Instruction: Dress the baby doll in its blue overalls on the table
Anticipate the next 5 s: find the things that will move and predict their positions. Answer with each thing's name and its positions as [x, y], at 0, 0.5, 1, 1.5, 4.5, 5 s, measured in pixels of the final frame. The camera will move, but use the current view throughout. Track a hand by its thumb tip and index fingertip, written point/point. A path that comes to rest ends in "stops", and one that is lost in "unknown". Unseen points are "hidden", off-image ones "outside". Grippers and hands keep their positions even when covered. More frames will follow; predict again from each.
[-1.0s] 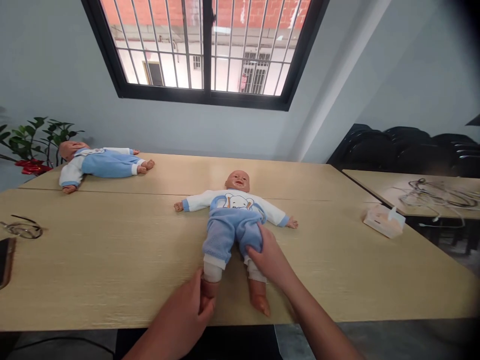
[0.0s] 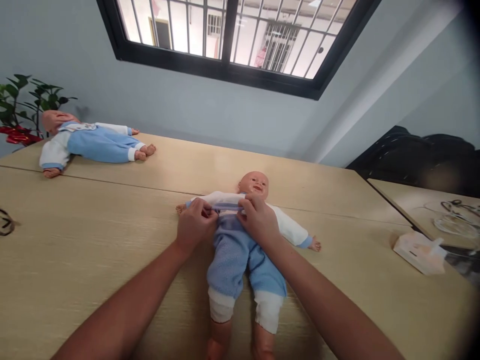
baby doll in blue overalls: [247, 235] [245, 234] [244, 234] [242, 234] [232, 246] [233, 245]
left hand: [211, 211]/[210, 211] [213, 216]/[211, 214] [211, 211]/[208, 211] [206, 212]/[205, 212] [187, 224]/[187, 230] [186, 220]/[187, 222]
right hand: [243, 209]/[238, 203] [243, 213]/[246, 209] [204, 199]/[195, 196] [209, 190]/[198, 190] unknown

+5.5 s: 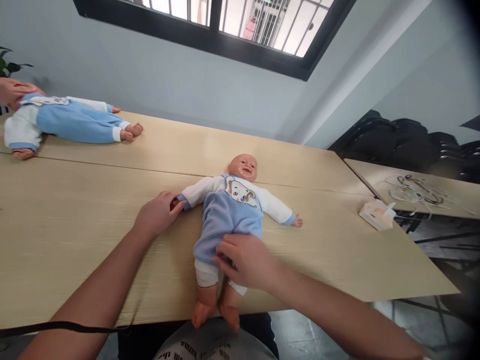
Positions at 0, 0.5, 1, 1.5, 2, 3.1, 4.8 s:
baby doll in blue overalls: [233, 213] [234, 213] [242, 212] [238, 211] [259, 212] [254, 213] [275, 214]
left hand: [184, 201]/[181, 200] [175, 203]/[169, 198] [262, 199]/[260, 196] [255, 195]/[258, 192] [252, 199]/[255, 196] [264, 207]/[261, 199] [273, 198]/[277, 186]
right hand: [214, 258]/[221, 260] [272, 214]/[268, 211] [268, 204]/[263, 203] [285, 225]/[286, 210] [299, 199]/[314, 177] [281, 199]/[277, 208] unknown

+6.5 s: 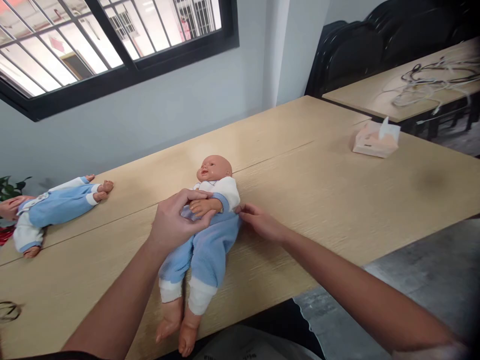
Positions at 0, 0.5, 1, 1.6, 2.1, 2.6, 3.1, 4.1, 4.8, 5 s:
baby doll in blue overalls: [208, 222] [205, 223] [209, 220] [212, 218] [208, 222] [212, 220] [210, 224] [204, 229] [212, 220] [214, 211]
left hand: [211, 211]/[207, 198] [244, 264]/[257, 246] [157, 291]/[159, 282] [160, 294]/[164, 293] [162, 293]/[167, 285] [160, 321]/[166, 319] [189, 356]/[192, 336] outside/[181, 347] [256, 341]/[244, 320] [262, 313]/[251, 302]
right hand: [237, 212]/[235, 214] [245, 219]/[245, 214] [233, 248]/[230, 237] [164, 338]/[163, 351] outside [162, 348]/[162, 354] [200, 313]/[197, 308] [221, 310]/[214, 309] [226, 268]/[234, 240] [242, 236]/[242, 223]

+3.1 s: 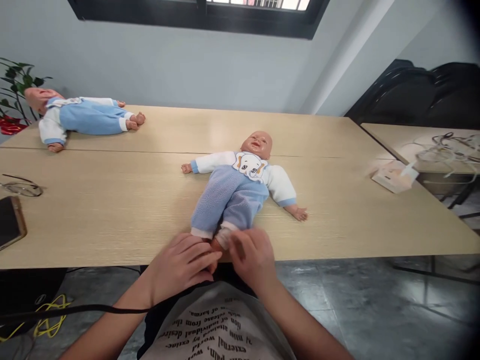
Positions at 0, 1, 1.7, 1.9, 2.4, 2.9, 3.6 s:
baby doll in blue overalls: [241, 185] [239, 186] [243, 183] [246, 177] [247, 179] [250, 178] [251, 180]
left hand: [208, 267]/[216, 255] [226, 278]/[220, 253] [269, 272]/[264, 256] [275, 258]/[266, 250] [276, 262]/[263, 253] [277, 247]/[272, 230] [223, 163]/[226, 154]
right hand: [229, 241]/[227, 237] [245, 245]/[243, 241] [254, 220]/[262, 204] [274, 202]/[273, 193] [283, 171]/[280, 159] [288, 168]/[290, 156] [290, 164]/[289, 160]

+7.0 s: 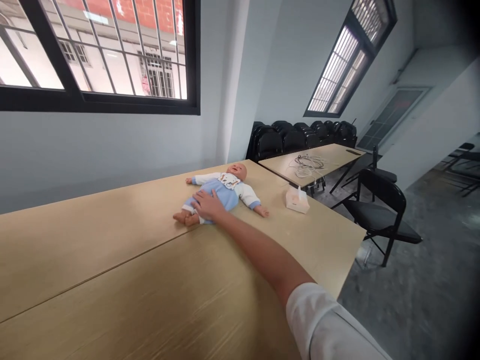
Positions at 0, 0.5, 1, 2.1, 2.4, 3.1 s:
baby doll in blue overalls: [223, 192] [241, 174] stops
right hand: [192, 202]/[192, 198] [221, 176]/[218, 176] [187, 211]/[181, 202] [166, 244]/[165, 237] [168, 244]/[166, 239] [205, 218]/[199, 216]

